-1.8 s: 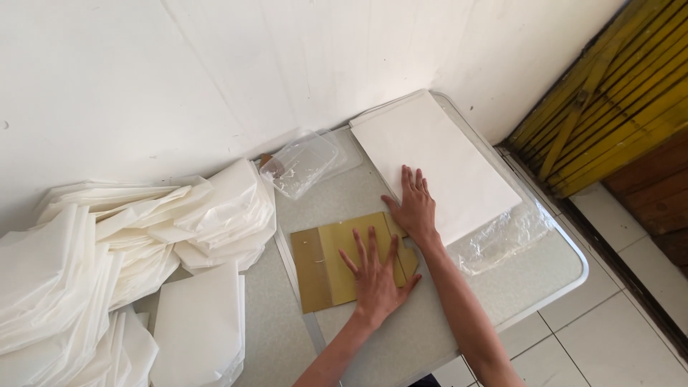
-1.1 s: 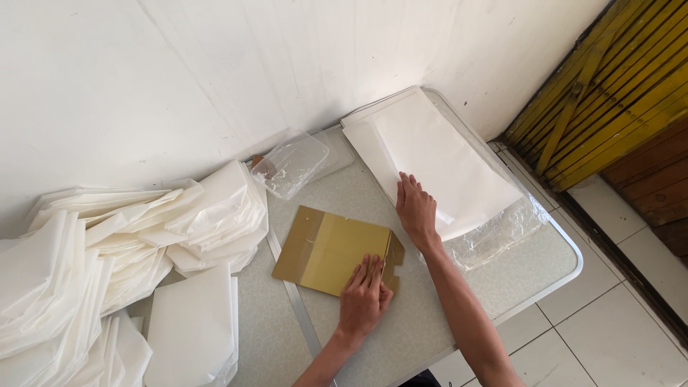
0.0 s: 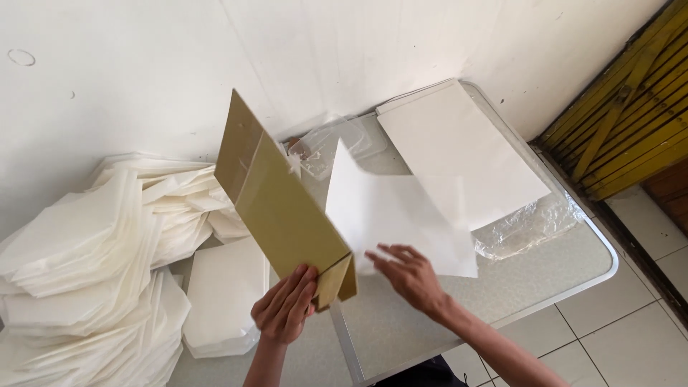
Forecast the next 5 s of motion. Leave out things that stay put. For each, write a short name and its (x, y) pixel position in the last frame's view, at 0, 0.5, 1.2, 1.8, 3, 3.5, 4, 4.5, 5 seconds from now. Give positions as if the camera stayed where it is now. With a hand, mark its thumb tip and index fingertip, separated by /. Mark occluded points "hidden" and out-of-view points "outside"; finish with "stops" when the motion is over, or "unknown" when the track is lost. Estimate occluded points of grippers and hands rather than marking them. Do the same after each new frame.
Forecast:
yellow-brown cardboard template: (282, 206) (359, 221) (377, 231) (350, 222) (346, 227) stops
thin white paper sheet: (396, 218) (341, 277) (364, 257) stops
left hand: (316, 301)/(313, 284) (371, 284)/(381, 270) (335, 251)/(324, 231) (326, 248)/(316, 225) stops
right hand: (384, 262)/(369, 255) (393, 253)/(383, 239) (412, 224)/(418, 175) (382, 207)/(391, 170) (377, 217)/(388, 179) stops

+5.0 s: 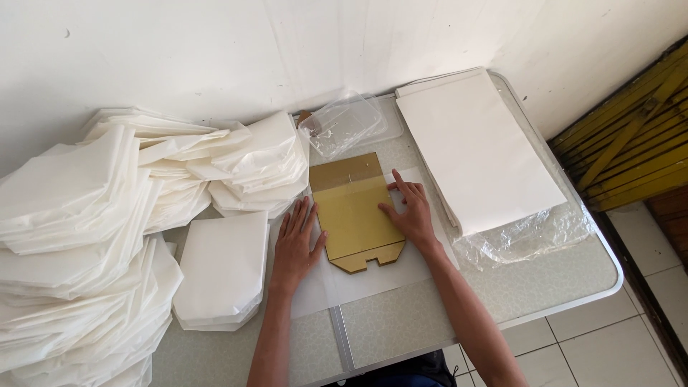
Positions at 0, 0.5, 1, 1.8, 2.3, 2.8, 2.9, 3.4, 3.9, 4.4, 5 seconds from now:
left hand: (326, 232)/(318, 204) (357, 239)/(348, 207) (356, 239)/(347, 207) (358, 239)/(341, 204) (358, 239)/(339, 205) (358, 240)/(339, 204) (359, 239)/(340, 204) (355, 235)/(340, 204) (366, 197)/(371, 184) (369, 197)/(378, 182) (381, 198)/(386, 176)
right hand: (381, 204)/(394, 170) (411, 189)/(413, 169) (421, 196)/(435, 164) (429, 193)/(454, 160) (428, 191)/(457, 158) (373, 205)/(377, 164) (367, 207)/(367, 172) (365, 208)/(364, 178) (378, 202)/(377, 169) (388, 197)/(409, 160) (379, 198)/(398, 149)

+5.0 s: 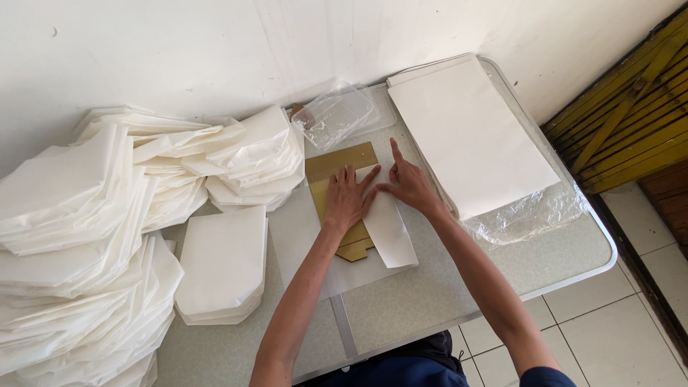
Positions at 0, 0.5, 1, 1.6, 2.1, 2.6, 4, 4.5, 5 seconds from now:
left hand: (377, 188)/(381, 166) (377, 189)/(381, 168) (378, 190)/(380, 166) (388, 208)/(374, 165) (393, 215)/(376, 168) (390, 217)/(374, 192) (368, 236)/(360, 202) stops
right hand: (376, 188)/(392, 139) (395, 255)/(404, 182) (408, 261)/(407, 188) (374, 188)/(390, 134) (410, 266)/(412, 189) (383, 194)/(369, 144) (346, 164)/(339, 131) (344, 139)/(343, 140) (347, 146)/(339, 141)

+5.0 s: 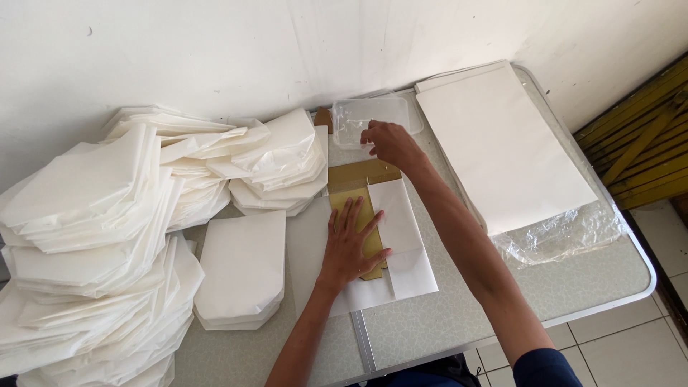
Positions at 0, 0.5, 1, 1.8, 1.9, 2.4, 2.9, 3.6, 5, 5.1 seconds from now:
right hand: (372, 151)/(365, 146) (364, 155)/(356, 151) (371, 156)/(371, 150) (343, 153)/(343, 150) (344, 153)/(345, 150) (352, 152)/(352, 148) (353, 153)/(347, 137) (350, 154)/(343, 132) (357, 139)/(354, 136) (356, 140)/(353, 135)

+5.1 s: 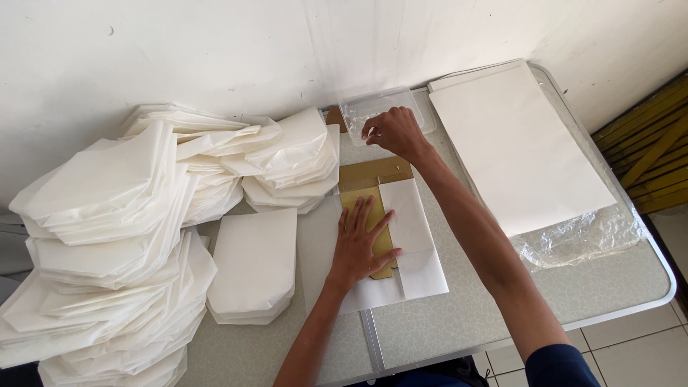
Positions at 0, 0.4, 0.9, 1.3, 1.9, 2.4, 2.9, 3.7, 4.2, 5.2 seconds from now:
left hand: (401, 251)/(394, 214) (401, 251)/(395, 214) (401, 249)/(395, 213) (404, 249)/(394, 211) (405, 251)/(394, 211) (405, 250)/(394, 212) (405, 251)/(394, 212) (405, 250)/(394, 212) (400, 236)/(389, 202) (400, 234)/(389, 198)
right hand: (368, 139)/(364, 134) (368, 139)/(363, 134) (369, 150)/(357, 126) (397, 193)/(378, 185) (406, 193)/(384, 183) (401, 199)/(379, 189) (401, 199)/(380, 186) (411, 194)/(391, 178) (414, 230)/(399, 222) (436, 270)/(414, 274)

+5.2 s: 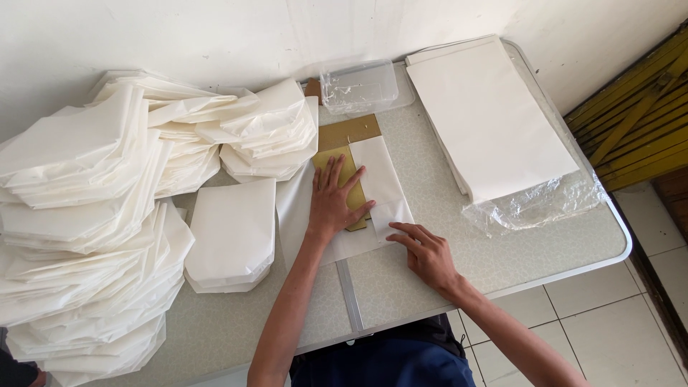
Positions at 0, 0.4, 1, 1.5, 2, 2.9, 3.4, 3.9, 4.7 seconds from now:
right hand: (410, 237)/(389, 241) (407, 230)/(386, 222) (366, 120)/(356, 101) (363, 115)/(359, 106) (362, 115)/(360, 108) (362, 115)/(361, 109) (363, 115)/(366, 110) (369, 116)/(365, 97) (373, 154)/(357, 155)

